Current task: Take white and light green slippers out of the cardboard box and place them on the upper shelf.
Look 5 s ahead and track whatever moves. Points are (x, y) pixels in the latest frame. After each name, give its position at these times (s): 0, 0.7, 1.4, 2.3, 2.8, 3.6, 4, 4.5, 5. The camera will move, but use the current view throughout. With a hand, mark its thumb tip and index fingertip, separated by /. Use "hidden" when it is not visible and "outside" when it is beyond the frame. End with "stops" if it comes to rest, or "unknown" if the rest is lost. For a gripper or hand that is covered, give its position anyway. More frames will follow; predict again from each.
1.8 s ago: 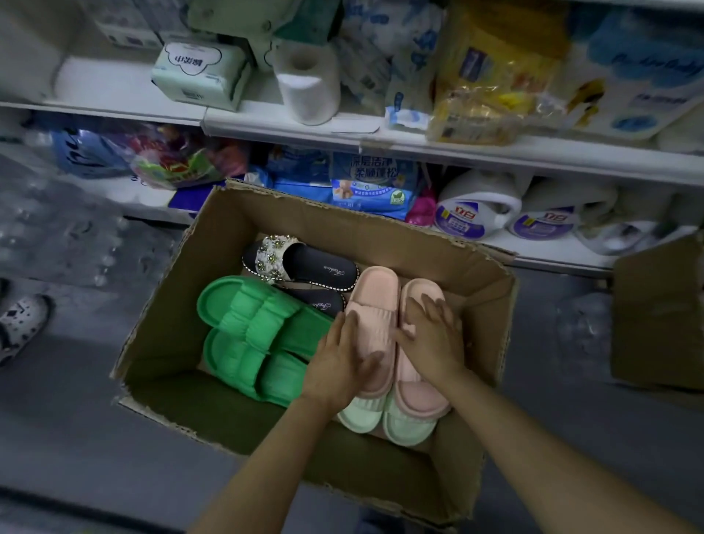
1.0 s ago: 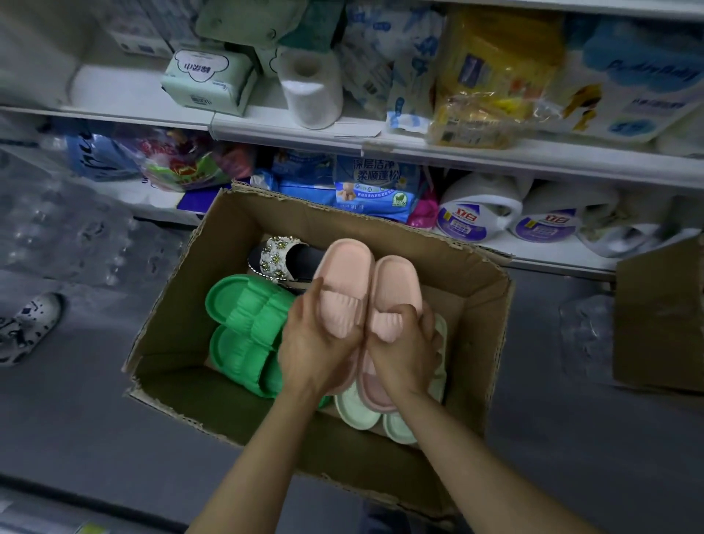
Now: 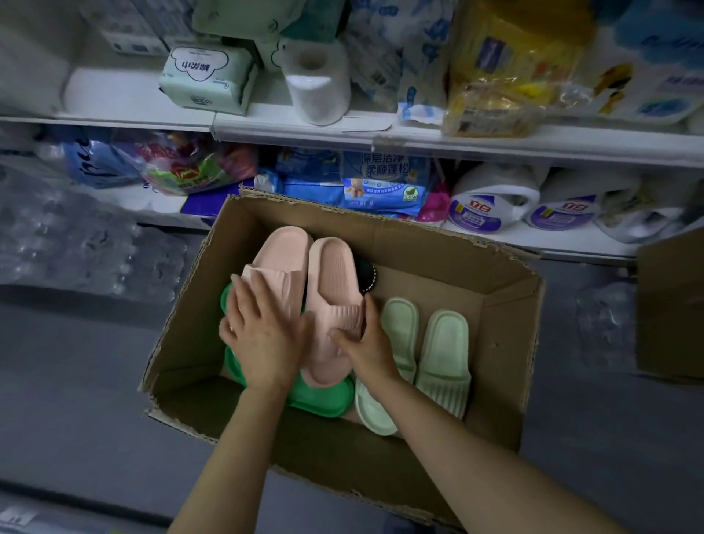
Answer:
light green slipper: (394, 358) (391, 356) (379, 363) (395, 366) outside hidden hidden hidden hidden
light green slipper: (443, 363) (442, 367) (433, 370) (485, 371) outside hidden hidden hidden hidden
left hand: (307, 309)/(253, 273) (409, 379)/(357, 352) (399, 386)/(366, 345) (396, 346)/(396, 338) outside unknown
right hand: (329, 329)/(365, 292) (424, 354)/(459, 340) (416, 385)/(454, 355) (466, 369)/(507, 327) outside unknown

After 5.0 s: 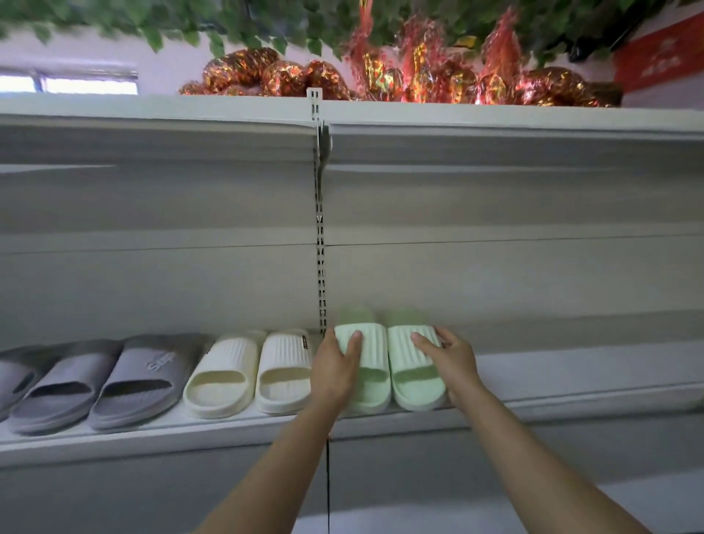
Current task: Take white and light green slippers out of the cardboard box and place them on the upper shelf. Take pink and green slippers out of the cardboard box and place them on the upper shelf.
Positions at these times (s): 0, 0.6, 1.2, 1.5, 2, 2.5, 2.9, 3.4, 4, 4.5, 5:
light green slipper: (364, 358) (368, 366) (367, 364) (367, 363) (366, 363) (350, 364) stops
light green slipper: (415, 358) (405, 368) stops
left hand: (357, 331)/(351, 334) (379, 351)/(337, 331) (375, 347)/(335, 328) (375, 348)/(335, 329) (376, 347)/(336, 328) (312, 350)/(293, 296) (181, 382)/(175, 305) outside outside outside outside
right hand: (411, 336)/(419, 332) (389, 358)/(408, 335) (388, 353)/(403, 332) (390, 353)/(404, 331) (389, 348)/(411, 330) (350, 337)/(374, 304) (255, 367)/(287, 319) outside/(61, 467) outside outside outside

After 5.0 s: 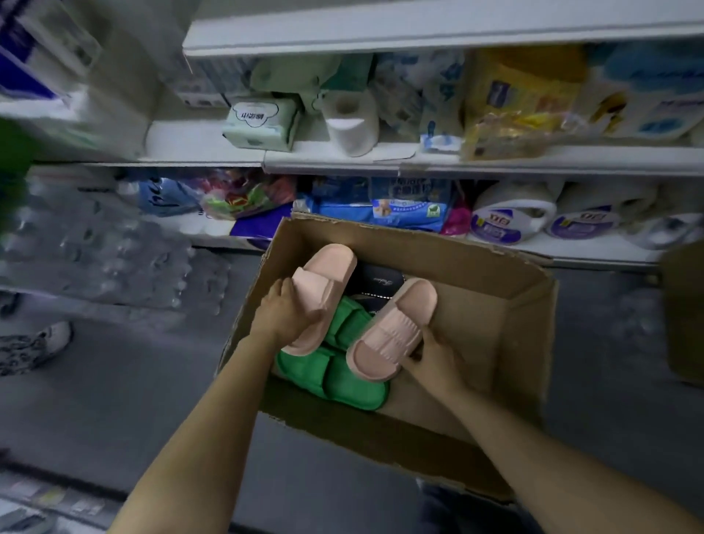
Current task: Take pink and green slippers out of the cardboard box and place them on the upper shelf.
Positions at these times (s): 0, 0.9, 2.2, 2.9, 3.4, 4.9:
pink slipper: (317, 295) (336, 298) hidden hidden hidden hidden
pink slipper: (393, 329) (416, 331) hidden hidden hidden hidden
left hand: (326, 309)/(287, 277) (359, 322)/(302, 279) unknown
right hand: (395, 355)/(415, 325) (410, 337)/(443, 309) unknown

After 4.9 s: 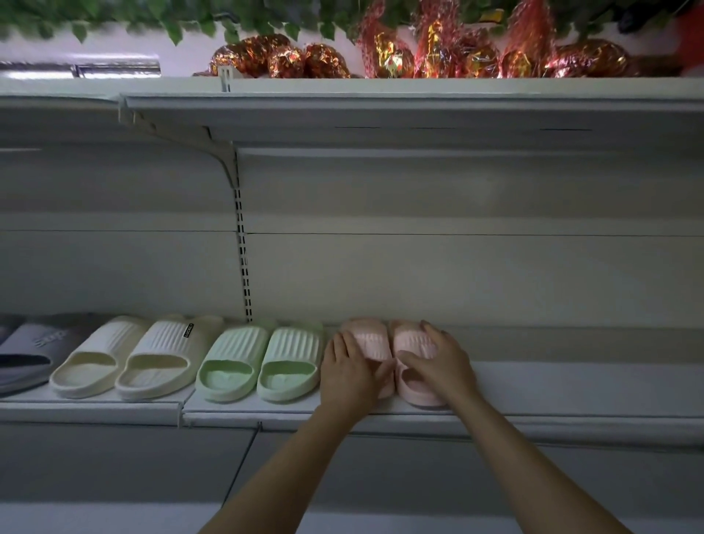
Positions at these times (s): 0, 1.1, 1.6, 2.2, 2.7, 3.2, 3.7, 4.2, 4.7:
pink slipper: (368, 350) (346, 355) stops
pink slipper: (416, 358) (401, 361) stops
left hand: (388, 340)/(344, 351) (310, 351)/(296, 298) (181, 408)/(174, 332) outside unknown
right hand: (399, 353)/(422, 323) (368, 351)/(389, 316) (242, 389)/(277, 343) outside outside outside outside outside outside

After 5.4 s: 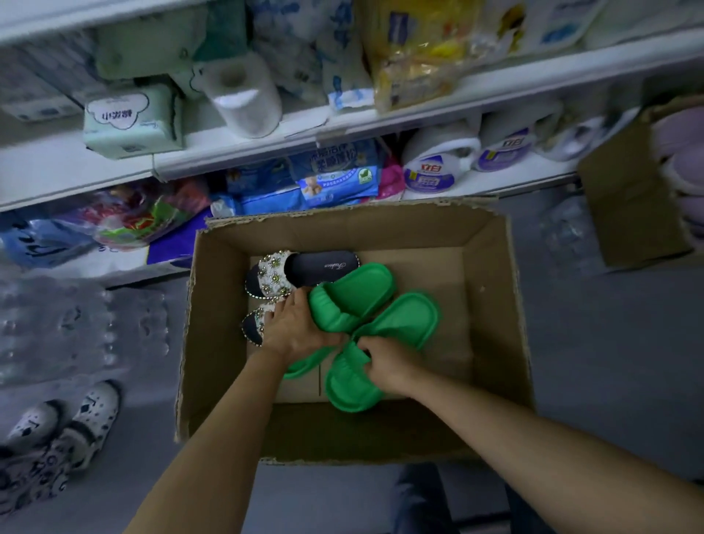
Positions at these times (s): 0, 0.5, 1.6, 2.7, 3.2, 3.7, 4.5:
bright green slipper: (336, 310) (359, 307) (488, 226) hidden hidden hidden hidden
bright green slipper: (380, 350) (403, 318) (570, 236) hidden hidden hidden hidden
left hand: (349, 336)/(310, 292) (388, 331)/(325, 294) (507, 266)/(429, 178) unknown
right hand: (366, 361)/(356, 353) (414, 321)/(419, 291) (608, 246)/(658, 178) unknown

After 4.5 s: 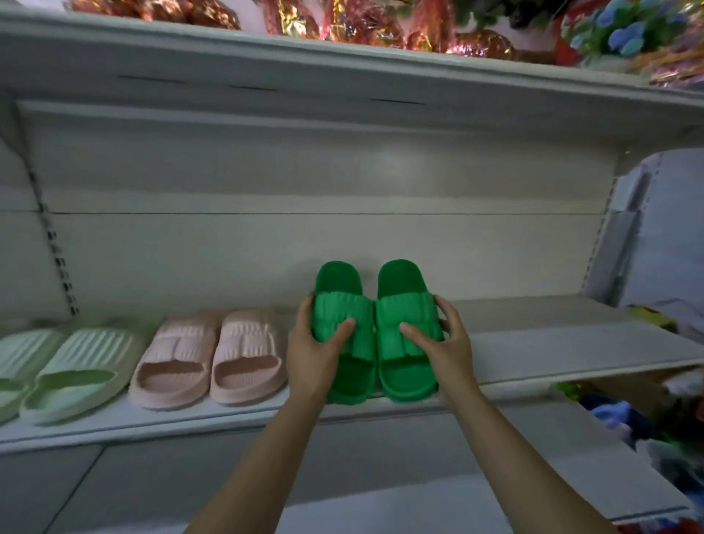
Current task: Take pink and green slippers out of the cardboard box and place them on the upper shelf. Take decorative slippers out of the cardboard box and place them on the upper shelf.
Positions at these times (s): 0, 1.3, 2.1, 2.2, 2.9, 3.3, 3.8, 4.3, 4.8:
bright green slipper: (343, 328) (343, 339) (328, 341) (328, 341) (328, 341) hidden hidden hidden hidden
bright green slipper: (406, 328) (389, 337) (393, 352) (393, 352) (393, 352) hidden hidden hidden hidden
left hand: (352, 319)/(317, 293) (355, 330)/(315, 305) (274, 344)/(255, 279) (247, 351)/(225, 285) outside unknown
right hand: (401, 327)/(427, 298) (375, 326)/(396, 300) (323, 328)/(348, 287) (305, 342)/(330, 295) outside unknown

